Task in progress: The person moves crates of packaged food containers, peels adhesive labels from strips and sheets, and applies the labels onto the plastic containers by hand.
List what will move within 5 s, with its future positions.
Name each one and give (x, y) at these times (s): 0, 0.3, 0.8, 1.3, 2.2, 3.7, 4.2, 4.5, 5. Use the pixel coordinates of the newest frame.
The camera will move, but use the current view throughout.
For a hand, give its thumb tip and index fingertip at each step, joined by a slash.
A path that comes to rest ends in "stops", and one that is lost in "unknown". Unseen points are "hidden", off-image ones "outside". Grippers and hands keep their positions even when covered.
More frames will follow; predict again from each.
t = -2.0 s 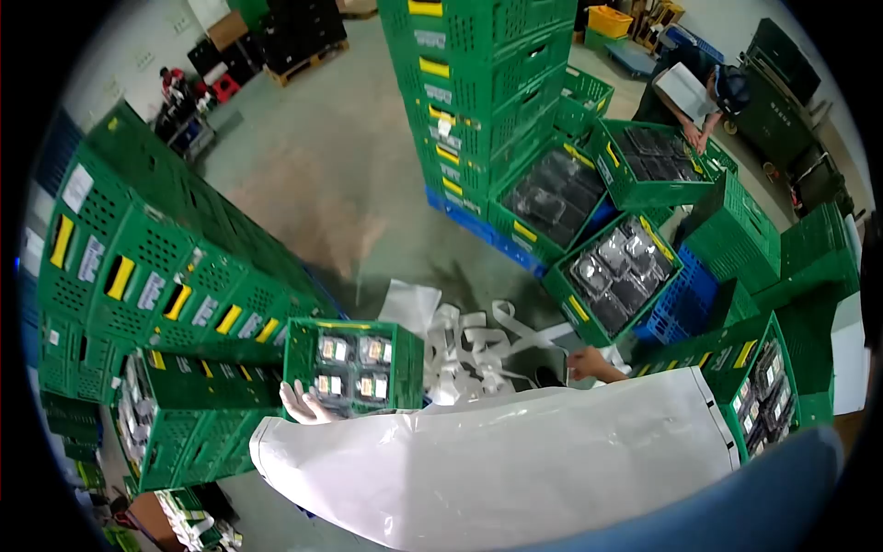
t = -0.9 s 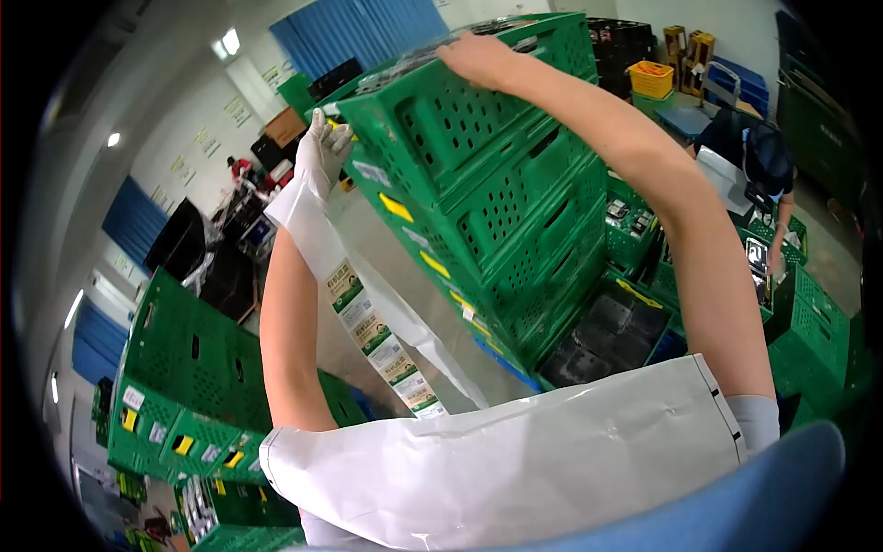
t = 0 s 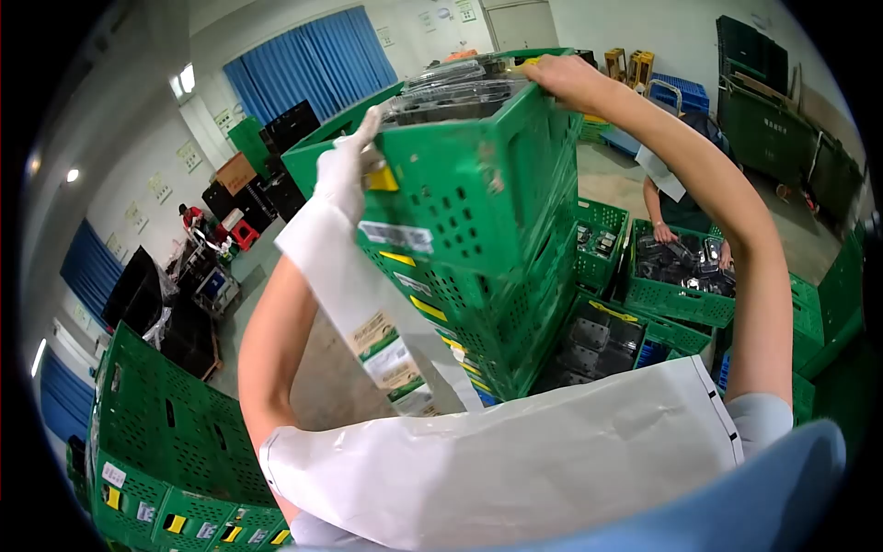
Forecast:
green plastic crate of food containers: (435, 166) (420, 216) (415, 254) (515, 370) (602, 468) (616, 435) stops
long strip of adhesive labels: (373, 338) (280, 380) (303, 457) (402, 503) (492, 526) (577, 451) (568, 462) (562, 503) outside
clear container of dark food: hidden hidden hidden hidden hidden (620, 464) (604, 467) (597, 460) outside
clear containers of dark food: hidden hidden hidden hidden hidden (659, 456) (649, 459) (635, 452) (537, 514)
left hand: (374, 115)/(375, 144) (253, 221)/(264, 220) (233, 321)/(240, 311) unknown
right hand: (556, 96)/(530, 74) (479, 158)/(462, 132) (543, 66)/(545, 74) unknown

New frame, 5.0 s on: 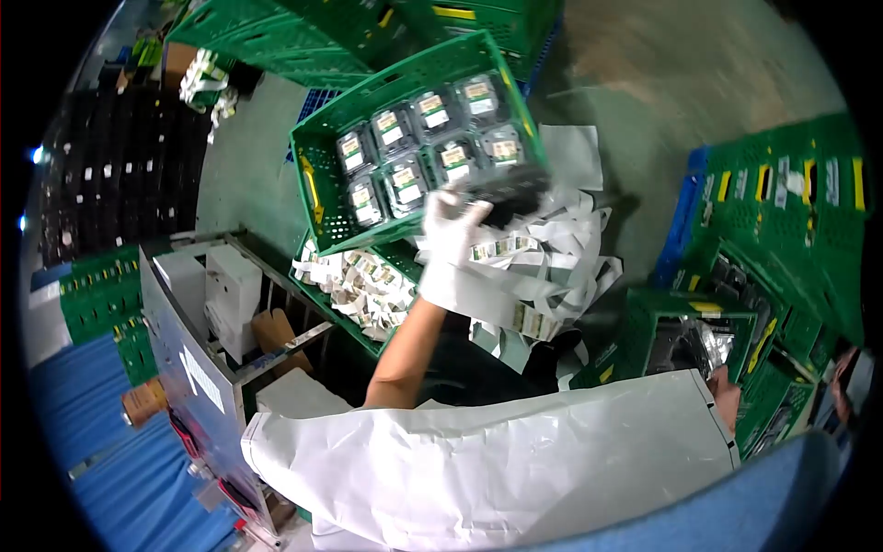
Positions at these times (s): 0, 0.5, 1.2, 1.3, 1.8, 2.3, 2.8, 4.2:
long strip of adhesive labels: (490, 297) (322, 218) (356, 224) (353, 222) (585, 274) (655, 352) (660, 354) (319, 200)
clear container of dark food: (497, 196) (344, 171) (386, 200) (386, 201) hidden hidden hidden (349, 198)
clear containers of dark food: (697, 352) (386, 120) (434, 171) (431, 178) hidden hidden hidden (416, 178)
clear containers of dark food: hidden hidden hidden hidden (662, 361) (662, 361) (668, 367) (343, 136)
clear containers of dark food: hidden hidden hidden hidden (641, 431) (641, 431) (638, 434) (419, 104)
left hand: (485, 206)/(458, 205) (333, 172)/(319, 161) (383, 180)/(384, 166) (383, 177)/(383, 164) (631, 275)/(644, 264) (674, 387)/(688, 374) (679, 398)/(688, 381) (338, 120)/(323, 123)
right hand: (703, 377)/(715, 377) (404, 129)/(410, 114) (430, 155)/(452, 139) (422, 172)/(440, 146) (659, 352)/(669, 351) (652, 431)/(665, 433) (656, 431)/(660, 438) (396, 96)/(409, 77)

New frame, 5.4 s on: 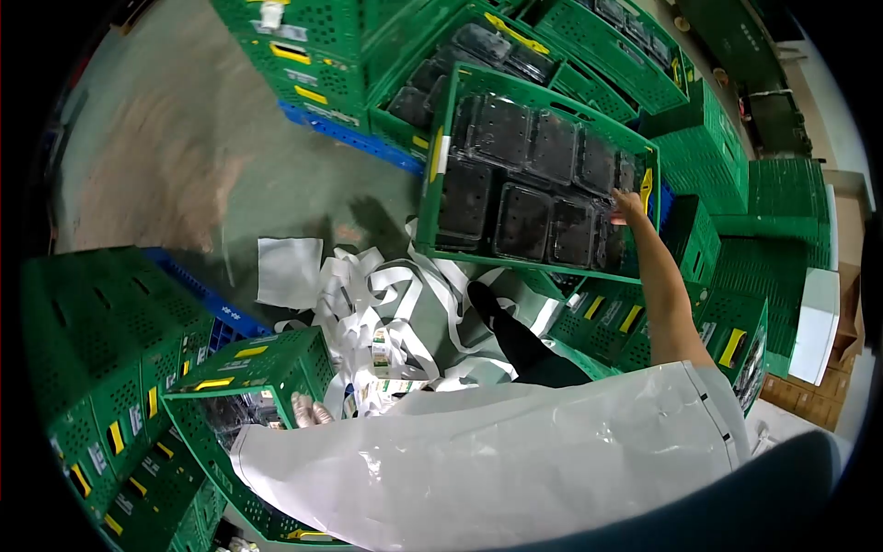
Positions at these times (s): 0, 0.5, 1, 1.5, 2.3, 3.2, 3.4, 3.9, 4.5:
long strip of adhesive labels: (375, 356) (396, 350) (357, 415) (320, 496) outside outside outside outside outside
clear container of dark food: (628, 175) (623, 180) (633, 156) (260, 394) (266, 402) stops
green and white product label: hidden hidden hidden hidden hidden outside outside (298, 541) (285, 512)
left hand: (323, 400)/(307, 395) (358, 373)/(346, 364) (362, 422)/(347, 418) (325, 511)/(317, 506) outside outside outside outside outside
right hand: (607, 189)/(612, 199) (629, 192)/(614, 196) (642, 185)/(641, 186) (268, 423)/(272, 414) outside outside outside outside/(292, 548) (287, 521)/(269, 523)

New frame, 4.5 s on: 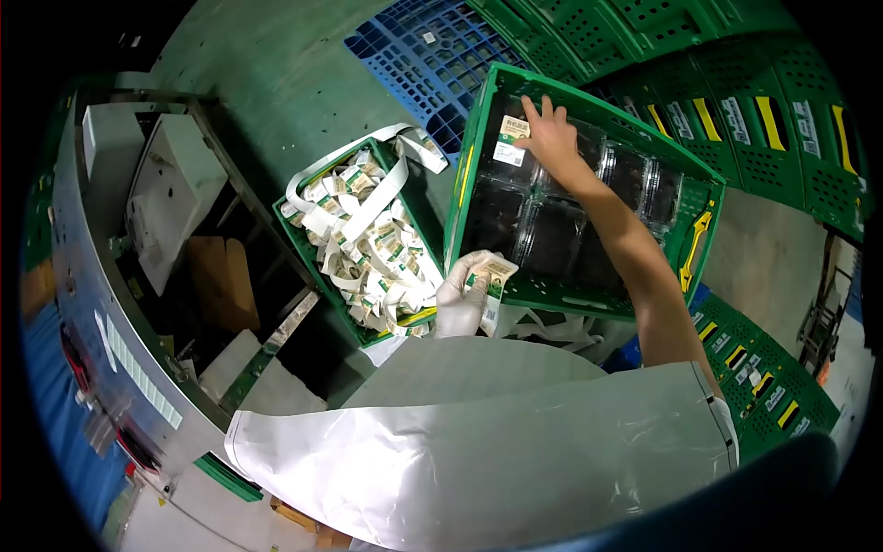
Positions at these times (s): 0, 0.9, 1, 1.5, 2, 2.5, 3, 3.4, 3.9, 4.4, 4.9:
long strip of adhesive labels: (488, 286) (560, 260) (576, 256) (619, 282) (622, 290) (617, 288) (626, 282) (614, 273) (642, 286) (646, 285) (588, 325)
green and white product label: (491, 273) (576, 159) stops
green and white product label: hidden (560, 248) (575, 241) (621, 262) (625, 279) (623, 272) (633, 241) (626, 190) stops
green and white product label: hidden hidden hidden hidden hidden hidden hidden (615, 263) (651, 265) (665, 198) (665, 198)
green and white product label: hidden hidden hidden hidden hidden hidden hidden hidden hidden (645, 280) (594, 311)
left hand: (490, 275)/(489, 257) (564, 254)/(556, 223) (580, 243)/(570, 211) (622, 256)/(623, 236) (624, 264)/(623, 244) (624, 259)/(623, 249) (633, 266)/(629, 263) (615, 271)/(616, 251) (651, 266)/(646, 260) (642, 293)/(646, 284) (585, 308)/(582, 299)
right hand: (517, 149)/(527, 110) (577, 166)/(596, 150) (592, 189)/(599, 176) (631, 261)/(629, 255) (637, 270)/(636, 267) (641, 261)/(639, 257) (650, 235)/(649, 234) (625, 195)/(637, 177) (664, 262)/(661, 265) (663, 204)/(675, 182) (600, 310)/(599, 307)

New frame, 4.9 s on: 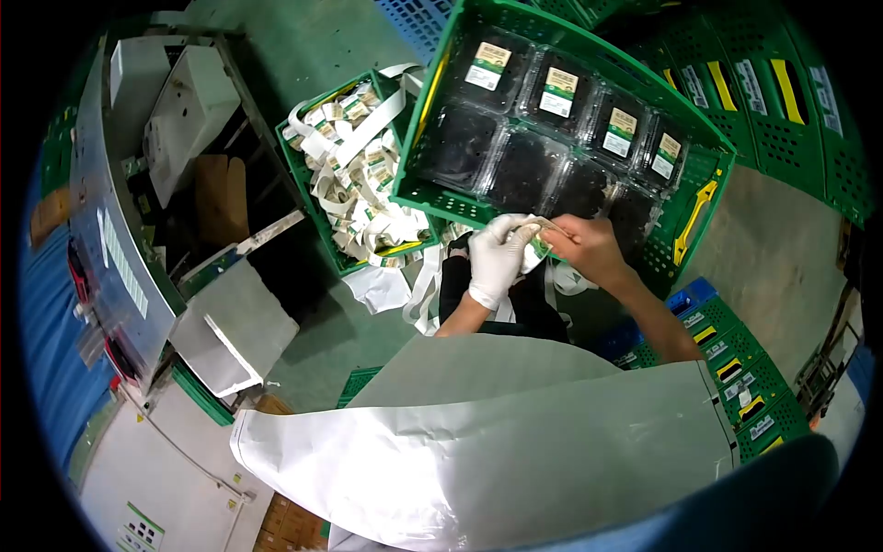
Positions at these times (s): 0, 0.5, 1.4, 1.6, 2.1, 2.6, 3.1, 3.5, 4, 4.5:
long strip of adhesive labels: (533, 251) (392, 252) (454, 288) (464, 300) (478, 300) (488, 284) (521, 276) (545, 259) (569, 300) (594, 329)
green and white product label: (542, 237) (450, 149) stops
green and white product label: hidden (403, 249) (476, 281) (486, 293) (555, 193) (522, 174) stops
green and white product label: hidden hidden hidden hidden hidden (495, 280) (543, 241) (578, 206) stops
green and white product label: hidden hidden hidden hidden hidden hidden hidden (547, 256) (583, 275) (636, 236)
left hand: (530, 230)/(529, 220) (390, 268)/(389, 254) (458, 285)/(456, 265) (472, 291)/(471, 274) (470, 315)/(465, 302) (490, 281)/(489, 259) (533, 270)/(522, 260) (534, 272)/(540, 250) (587, 296)/(578, 286) (582, 351)/(580, 342)
right hand: (546, 234)/(548, 232) (448, 156)/(463, 130) (475, 275)/(486, 271) (476, 289)/(486, 285) (543, 192)/(556, 184) (517, 186)/(528, 154) (567, 232)/(567, 233) (575, 208)/(595, 190) (612, 273)/(610, 276) (640, 236)/(652, 232)

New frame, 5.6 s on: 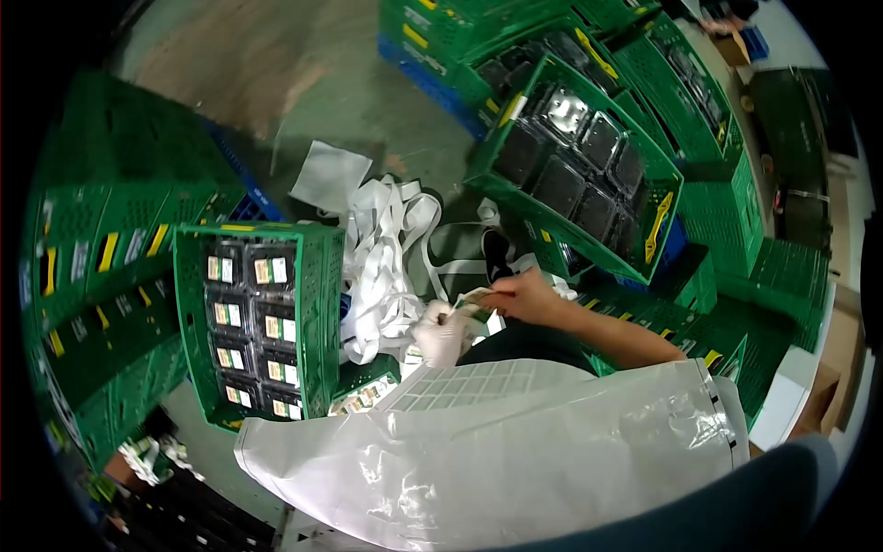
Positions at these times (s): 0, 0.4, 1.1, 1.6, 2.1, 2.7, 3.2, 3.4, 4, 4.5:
long strip of adhesive labels: (462, 315) (553, 230) (607, 176) (618, 177) (639, 179) (625, 193) (642, 205) (648, 213) (625, 207) (588, 198)
green and white product label: (473, 299) (571, 123) (563, 117) stops
green and white product label: hidden (550, 229) (610, 171) (618, 139) (606, 141) stops
green and white product label: hidden hidden hidden (616, 177) (635, 173) stops
green and white product label: hidden hidden hidden hidden hidden (658, 172) (681, 179) (683, 178) (669, 176) (673, 166)
left hand: (468, 306)/(456, 316) (557, 241)/(552, 236) (601, 159)/(598, 163) (628, 180)/(616, 183) (637, 165)/(637, 156) (625, 193)/(619, 181) (646, 198)/(640, 194) (646, 217)/(640, 212) (627, 215)/(621, 212) (581, 210)/(588, 175)
right hand: (484, 305)/(493, 304) (576, 126)/(584, 119) (623, 156)/(614, 162) (624, 139)/(627, 133) (645, 163)/(635, 166) (629, 170)/(641, 156) (659, 196)/(657, 200) (671, 191)/(669, 195) (647, 185)/(653, 186) (596, 218)/(599, 226)

